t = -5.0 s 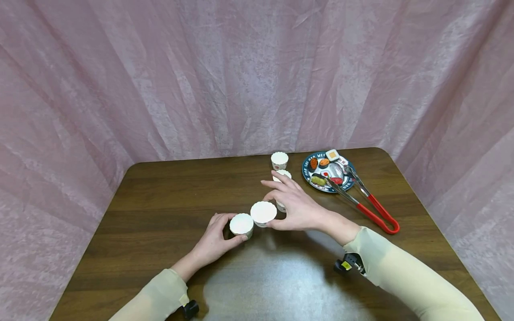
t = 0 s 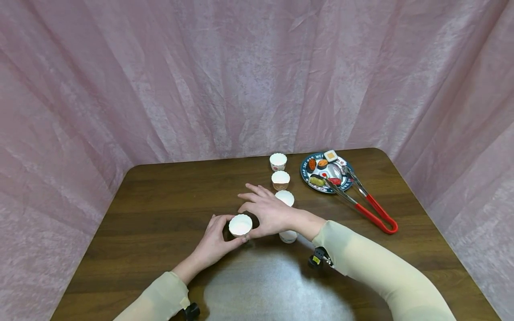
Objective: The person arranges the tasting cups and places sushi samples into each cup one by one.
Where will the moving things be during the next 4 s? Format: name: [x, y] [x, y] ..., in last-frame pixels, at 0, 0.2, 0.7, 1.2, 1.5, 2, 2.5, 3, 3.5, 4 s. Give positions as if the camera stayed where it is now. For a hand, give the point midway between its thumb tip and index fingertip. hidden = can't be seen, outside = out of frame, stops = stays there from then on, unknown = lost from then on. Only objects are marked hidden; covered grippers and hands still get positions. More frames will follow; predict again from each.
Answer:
white paper tasting cup: [240, 226] [240, 227] [241, 227] [241, 227] [240, 226] [239, 225] [239, 223] [241, 214] [244, 204] [247, 186]
right hand: [241, 224] [240, 225] [239, 227] [239, 227] [239, 227] [240, 225] [240, 222] [241, 213] [243, 203] [246, 185]

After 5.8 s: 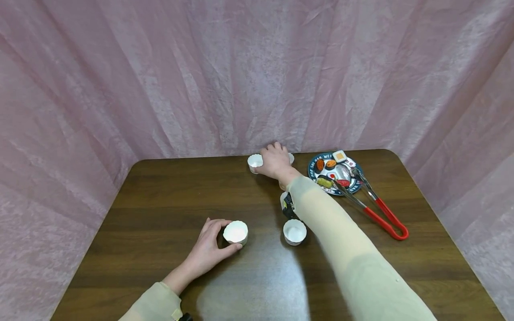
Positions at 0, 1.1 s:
right hand: [256, 163] [245, 189]

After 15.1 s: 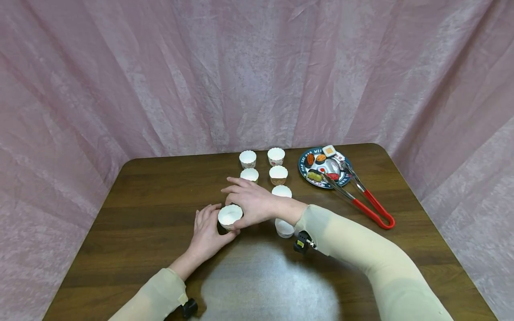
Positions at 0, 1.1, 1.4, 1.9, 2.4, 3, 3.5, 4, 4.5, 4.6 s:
white paper tasting cup: [230, 217] [253, 197] stops
white paper tasting cup: hidden [229, 224] [229, 224] [229, 224] [229, 224] [230, 224] [230, 225] [248, 216] [256, 229] [255, 229]
right hand: [229, 217] [249, 197] [249, 200] [249, 200] [244, 200] [228, 222] [231, 224] [247, 217] [255, 227] [254, 229]

